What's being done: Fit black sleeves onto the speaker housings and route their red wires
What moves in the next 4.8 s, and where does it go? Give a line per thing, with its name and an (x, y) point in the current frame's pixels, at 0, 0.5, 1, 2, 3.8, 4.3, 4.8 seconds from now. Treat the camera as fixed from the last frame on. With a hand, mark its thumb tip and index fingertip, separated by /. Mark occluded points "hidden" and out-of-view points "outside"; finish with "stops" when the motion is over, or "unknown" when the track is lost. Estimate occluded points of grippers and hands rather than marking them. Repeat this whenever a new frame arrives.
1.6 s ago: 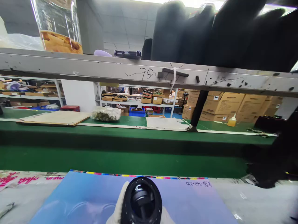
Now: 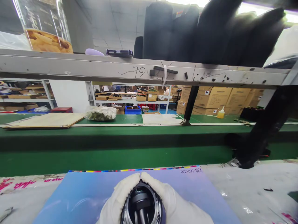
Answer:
black sleeved speaker housing with red wires: (142, 207) (143, 205) (145, 204) (143, 205) (142, 208) (142, 208) (139, 185)
right hand: (148, 205)/(142, 183) outside/(140, 174) (153, 181)/(140, 168) (150, 183)/(140, 167) (143, 185)/(134, 180) (157, 187)/(146, 170) (159, 179)/(164, 153)

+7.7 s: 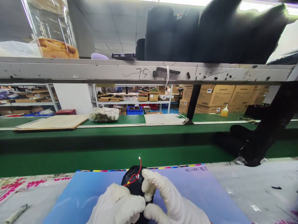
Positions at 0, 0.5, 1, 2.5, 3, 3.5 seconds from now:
black sleeved speaker housing with red wires: (138, 194) (138, 195) (138, 196) (138, 196) (135, 207) (137, 209)
right hand: (147, 206)/(139, 180) (149, 207)/(146, 173) (150, 215)/(146, 173) (153, 173)/(151, 170) (144, 213)/(144, 214) (168, 196)/(161, 195)

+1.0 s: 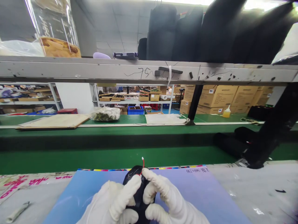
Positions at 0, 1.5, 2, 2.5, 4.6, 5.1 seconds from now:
black sleeved speaker housing with red wires: (139, 196) (139, 196) (136, 207) (138, 208) (139, 202) (140, 202)
left hand: (132, 208)/(138, 178) (129, 192)/(123, 166) (110, 190)/(114, 192) outside/(138, 220) unknown
right hand: (151, 215)/(147, 173) (154, 173)/(152, 169) (145, 213)/(145, 215) (169, 197)/(162, 196) (152, 201)/(146, 197) (152, 175)/(150, 180)

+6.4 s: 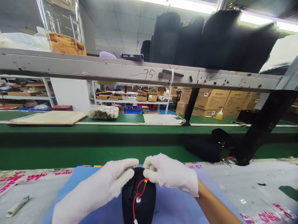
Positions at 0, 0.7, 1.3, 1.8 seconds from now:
black sleeved speaker housing with red wires: (139, 197) (144, 197) (145, 200) (145, 194)
left hand: (133, 173)/(140, 163) (125, 174)/(129, 173) (145, 215)/(138, 217) (116, 174)/(117, 162)
right hand: (149, 175)/(150, 178) (171, 209)/(165, 213) (149, 217)/(158, 206) (161, 200)/(155, 193)

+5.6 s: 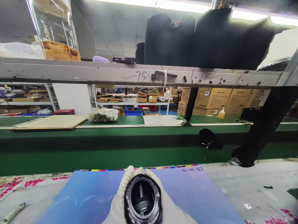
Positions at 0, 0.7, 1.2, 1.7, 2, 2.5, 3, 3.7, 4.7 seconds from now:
black sleeved speaker housing with red wires: (143, 202) (145, 208) (147, 207) (146, 208) (148, 209) (148, 209) (145, 210) (146, 210) (141, 179)
right hand: (147, 209)/(144, 177) (149, 210)/(142, 189) (147, 220)/(143, 179) outside/(139, 176) (160, 186)/(146, 177) (156, 220)/(144, 177) (157, 199)/(148, 173) (155, 203)/(145, 176) (151, 203)/(158, 160)

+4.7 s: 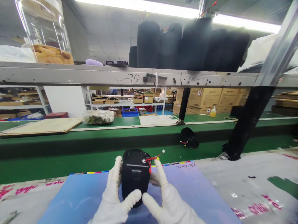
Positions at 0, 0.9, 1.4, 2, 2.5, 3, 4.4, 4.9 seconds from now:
black sleeved speaker housing with red wires: (136, 177) (129, 192) (129, 194) (130, 189) (128, 190) (129, 189) hidden (125, 199)
right hand: (145, 199)/(152, 158) (146, 210)/(146, 177) (136, 196)/(133, 195) (141, 198)/(136, 198) (142, 193)/(136, 185) (153, 170)/(149, 174) (129, 148)/(126, 149) (137, 196)/(133, 187)

